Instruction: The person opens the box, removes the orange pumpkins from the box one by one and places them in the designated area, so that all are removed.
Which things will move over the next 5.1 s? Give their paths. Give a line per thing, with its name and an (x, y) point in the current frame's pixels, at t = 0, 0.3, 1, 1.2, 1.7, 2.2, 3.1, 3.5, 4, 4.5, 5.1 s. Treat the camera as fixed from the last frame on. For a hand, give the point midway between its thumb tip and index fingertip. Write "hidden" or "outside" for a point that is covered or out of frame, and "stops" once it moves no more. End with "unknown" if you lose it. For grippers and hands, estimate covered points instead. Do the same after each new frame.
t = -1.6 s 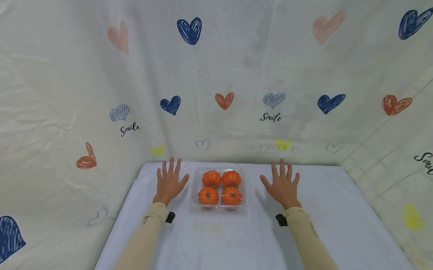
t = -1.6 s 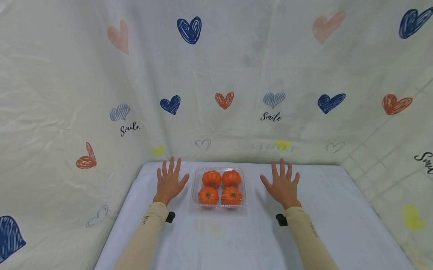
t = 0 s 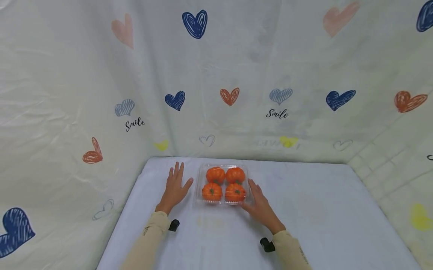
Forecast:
left hand: (193, 172) (201, 186) (209, 194) (209, 194) (207, 194) (203, 194) (202, 193) (210, 197) stops
right hand: (249, 192) (249, 192) (248, 196) (247, 195) (247, 195) (247, 197) (254, 194) (257, 172) (259, 148) (258, 157) (257, 155)

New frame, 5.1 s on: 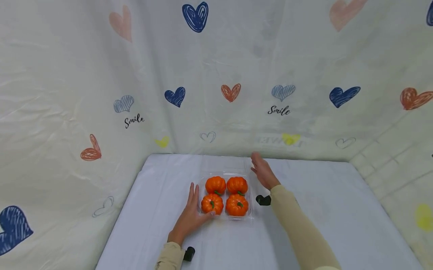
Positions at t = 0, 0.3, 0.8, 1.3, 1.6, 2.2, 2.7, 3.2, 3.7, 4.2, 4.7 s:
small orange pumpkin: (237, 185) (237, 185) (237, 183) (236, 185) (236, 183) (239, 179) (251, 178) (262, 178) stops
right hand: (259, 153) (243, 160) (235, 183) (237, 184) (238, 181) (245, 173) (259, 171) (272, 171) (274, 175) (273, 174) (277, 173)

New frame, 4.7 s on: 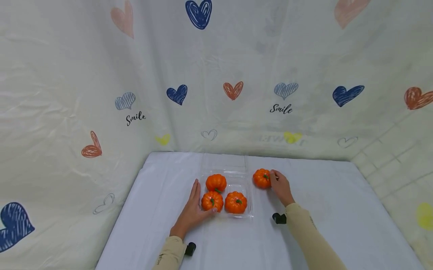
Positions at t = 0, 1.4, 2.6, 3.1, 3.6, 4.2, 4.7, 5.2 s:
small orange pumpkin: (236, 202) (236, 202) (236, 202) (234, 202) (233, 201) (237, 195) (251, 191) (262, 191)
right hand: (278, 172) (266, 166) (237, 190) (233, 200) (234, 201) (237, 193) (251, 189) (263, 188)

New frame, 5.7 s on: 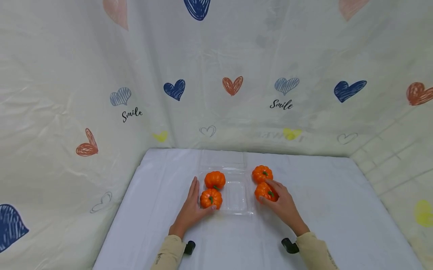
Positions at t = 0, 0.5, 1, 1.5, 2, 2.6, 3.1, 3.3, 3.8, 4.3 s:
right hand: (268, 189) (268, 193) (267, 194) (268, 184) (259, 176) (236, 168) (221, 171) (217, 174) (218, 179) (220, 176)

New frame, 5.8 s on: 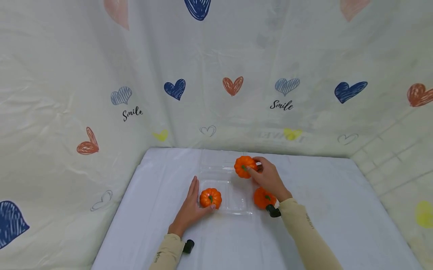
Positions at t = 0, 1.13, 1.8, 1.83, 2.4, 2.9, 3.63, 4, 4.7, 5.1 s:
small orange pumpkin: (245, 167) (280, 169) (286, 173) (286, 173) (284, 177) stops
right hand: (255, 165) (292, 166) (301, 173) (301, 173) (300, 175) (304, 173) (291, 161) (279, 162) (247, 171) (231, 178)

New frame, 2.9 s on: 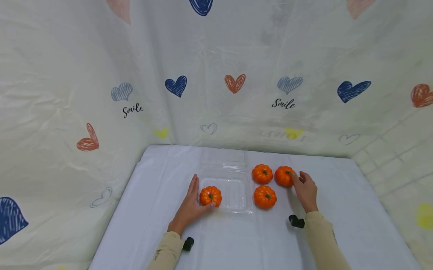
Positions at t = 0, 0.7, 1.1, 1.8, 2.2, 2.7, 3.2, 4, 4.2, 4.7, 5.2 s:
small orange pumpkin: (210, 197) (210, 197) (210, 197) (210, 197) (210, 197) (210, 197) (211, 197) (217, 187) (220, 187) (230, 184) (246, 177)
right hand: (305, 173) (293, 160) (280, 161) (248, 170) (232, 177) (219, 192) (216, 196) (224, 187) (227, 186) (238, 183) (255, 178)

